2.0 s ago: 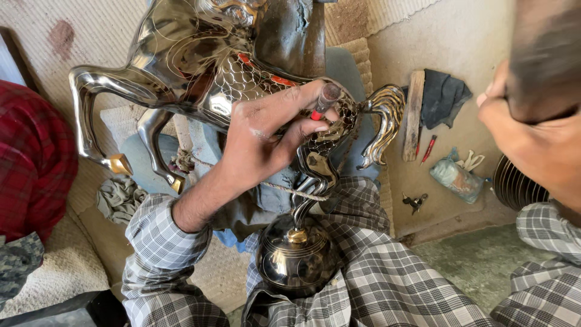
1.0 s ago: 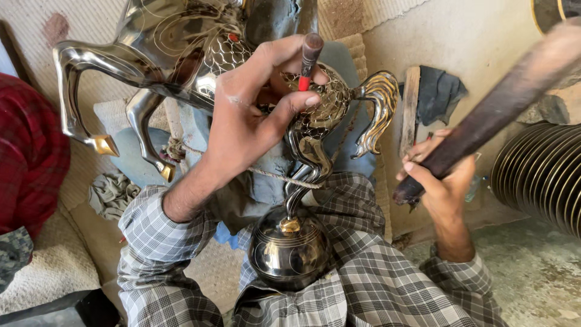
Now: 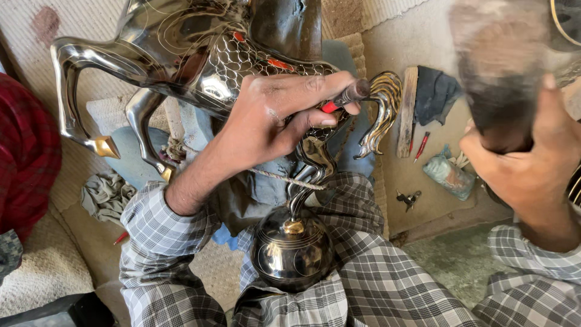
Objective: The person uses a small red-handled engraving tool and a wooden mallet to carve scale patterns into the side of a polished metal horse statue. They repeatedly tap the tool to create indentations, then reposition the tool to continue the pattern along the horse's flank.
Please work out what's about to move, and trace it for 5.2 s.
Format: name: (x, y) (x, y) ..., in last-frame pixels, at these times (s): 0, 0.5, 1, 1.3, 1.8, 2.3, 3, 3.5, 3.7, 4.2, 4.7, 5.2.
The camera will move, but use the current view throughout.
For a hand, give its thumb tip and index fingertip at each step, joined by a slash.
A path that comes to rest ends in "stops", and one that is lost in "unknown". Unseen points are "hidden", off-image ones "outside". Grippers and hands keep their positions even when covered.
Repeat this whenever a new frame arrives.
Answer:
red-handled engraving tool: (340, 101) (321, 100) (320, 123) (344, 127) (365, 150) (366, 166) (330, 116) (310, 105) (290, 100) (305, 125) (319, 112) (322, 120)
dark wooden mallet: (501, 77) (444, 69) (420, 108) (457, 116) (445, 162) (453, 196) (524, 109) (437, 60) (389, 71) (386, 87) (398, 81) (396, 100)
left hand: (330, 114)/(352, 77) (322, 115)/(326, 70) (317, 121)/(334, 100) (312, 130)/(345, 107) (309, 135)/(365, 130) (312, 143)/(378, 148) (320, 135)/(341, 90) (314, 124)/(317, 85) (312, 121)/(292, 82) (316, 132)/(302, 103) (322, 130)/(324, 88) (322, 131)/(332, 91)
right hand: (473, 129)/(522, 83) (479, 119)/(501, 63) (474, 136)/(491, 99) (469, 135)/(500, 117) (440, 156)/(492, 153) (430, 168)/(475, 156) (456, 143)/(515, 107) (463, 126)/(438, 73) (453, 109)/(431, 51) (458, 114)/(439, 62) (453, 118)/(438, 54) (449, 126)/(440, 71)

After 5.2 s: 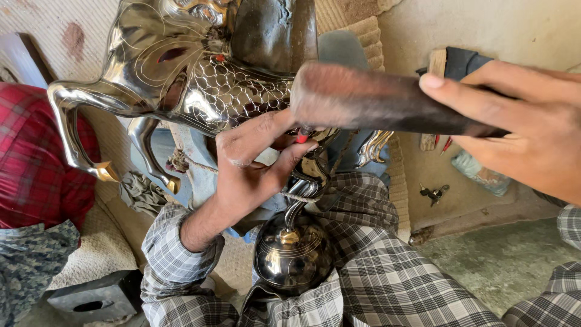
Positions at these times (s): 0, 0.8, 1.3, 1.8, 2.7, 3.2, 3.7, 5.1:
red-handled engraving tool: (302, 135) (344, 166) (365, 174) (290, 210) (342, 155) (339, 153) (338, 154) (347, 152)
dark wooden mallet: (395, 102) (415, 162) (433, 191) (393, 181) hidden hidden hidden hidden
left hand: (306, 145)/(308, 107) (314, 164)/(366, 151) (306, 156)/(368, 155) (286, 212)/(291, 198) (304, 230)/(282, 202) (303, 227)/(284, 205) stops
right hand: (460, 129)/(443, 71) (431, 163)/(460, 160) (411, 187)/(450, 178) (394, 198)/(381, 182) (305, 159)/(312, 160) (302, 160)/(309, 159) (303, 164)/(307, 161) (313, 169)/(323, 170)

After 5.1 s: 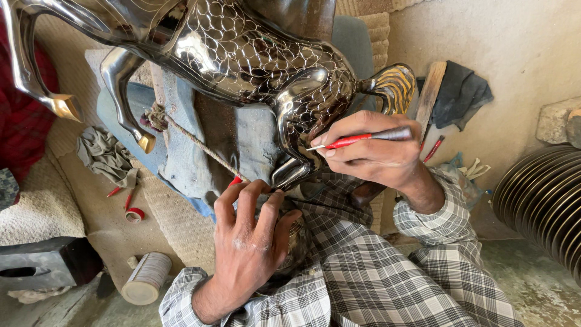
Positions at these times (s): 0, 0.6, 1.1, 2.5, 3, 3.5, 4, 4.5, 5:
red-handled engraving tool: (360, 138) (364, 142) (369, 148) (328, 234) (278, 115) (332, 106) (340, 111) (326, 110) (296, 110)
dark wooden mallet: hidden hidden hidden (423, 194) (382, 186) (524, 144) (546, 157) (412, 96) (454, 34)
left hand: (292, 216)/(279, 191) (285, 213)/(280, 191) (283, 210)/(281, 191) (312, 239)/(326, 228) (299, 130)/(298, 107) (322, 129)/(353, 80) (320, 128)/(360, 84) (315, 125)/(345, 72) (307, 126)/(303, 86)
right hand: (319, 152)/(331, 154) (322, 155)/(336, 158) (329, 161)/(344, 163) (313, 239)/(311, 239) (393, 188)/(387, 166) (460, 194)/(485, 156) (465, 167)/(487, 160) (455, 140)/(465, 81) (474, 119)/(470, 48)

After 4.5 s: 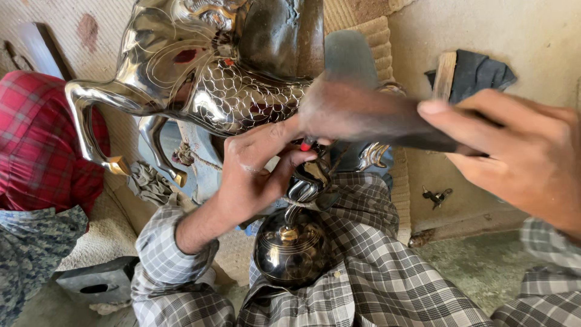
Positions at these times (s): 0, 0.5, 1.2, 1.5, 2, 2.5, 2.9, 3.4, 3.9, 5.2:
red-handled engraving tool: (307, 144) (282, 146) (284, 144) (286, 145) (296, 148) (305, 144) (317, 140) (345, 157) (357, 192) (317, 151)
dark wooden mallet: (386, 118) (409, 61) (365, 86) (403, 57) (356, 109) (466, 68) (432, 79) (417, 148) (466, 223) (486, 135)
left hand: (303, 154)/(313, 113) (296, 156)/(283, 126) (301, 155)/(281, 126) (302, 153)/(284, 123) (303, 155)/(295, 129) (307, 154)/(310, 122) (314, 151)/(323, 121) (304, 160)/(358, 144) (321, 165)/(368, 186) (312, 159)/(324, 133)
right hand: (447, 144)/(437, 96) (459, 125)/(429, 70) (456, 115)/(421, 68) (456, 113)/(439, 54) (434, 131)/(403, 88) (465, 117)/(473, 80) (458, 138)/(457, 78) (433, 167)/(457, 143) (417, 182)/(431, 182) (419, 194)/(460, 158)

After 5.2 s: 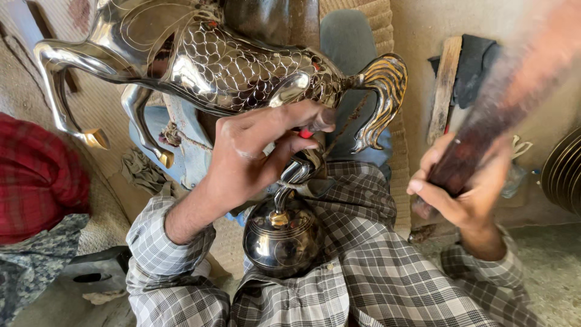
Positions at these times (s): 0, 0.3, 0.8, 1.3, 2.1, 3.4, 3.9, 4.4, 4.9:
red-handled engraving tool: (313, 128) (321, 127) (288, 130) (291, 130) (294, 131) (343, 139) (356, 156) (350, 143) (295, 123)
dark wooden mallet: (495, 114) (518, 133) (371, 72) (345, 109) (375, 90) (459, 122) (423, 153) (435, 169) (430, 91)
left hand: (308, 138)/(320, 107) (305, 140)/(327, 100) (296, 138)/(289, 107) (288, 142)/(262, 127) (303, 132)/(285, 108) (315, 146)/(360, 122) (323, 157)/(378, 147) (331, 143)/(371, 140) (304, 136)/(296, 105)
right hand: (421, 181)/(466, 143) (451, 150)/(530, 95) (446, 119)/(424, 64) (455, 111)/(377, 74) (456, 105)/(403, 56) (433, 155)/(469, 116) (417, 170)/(443, 152) (401, 170)/(413, 175) (407, 144)/(448, 102)

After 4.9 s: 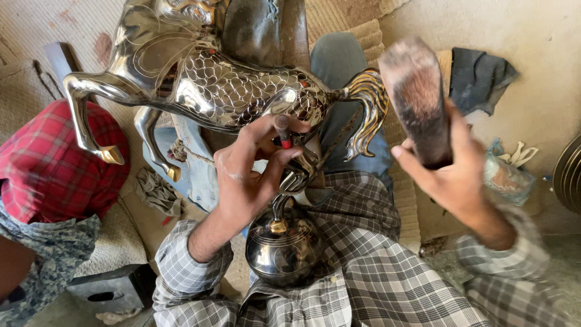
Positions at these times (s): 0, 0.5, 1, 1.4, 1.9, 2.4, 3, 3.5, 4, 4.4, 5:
red-handled engraving tool: (284, 135) (282, 149) (270, 152) (263, 148) (290, 143) (322, 148) (348, 188) (304, 145) (287, 149) (275, 152) (284, 160)
dark wooden mallet: (418, 102) (339, 111) (312, 103) (323, 87) (345, 104) (394, 129) (453, 216) (415, 124) (353, 132) (358, 106) (335, 119)
left hand: (295, 147)/(283, 119) (286, 154)/(273, 136) (285, 157)/(261, 149) (286, 155)/(253, 138) (296, 150)/(284, 129) (313, 150)/(332, 130) (320, 174)/(360, 182) (308, 152)/(307, 129) (291, 162)/(282, 149) (293, 161)/(267, 145) (292, 162)/(269, 151)
right hand: (401, 154)/(436, 112) (438, 120)/(380, 91) (440, 119)/(370, 86) (427, 113)/(390, 54) (432, 116)/(374, 73) (433, 150)/(434, 99) (400, 200)/(424, 189) (436, 149)/(464, 114) (448, 134)/(392, 117) (453, 112)/(387, 91) (454, 126)/(381, 113)

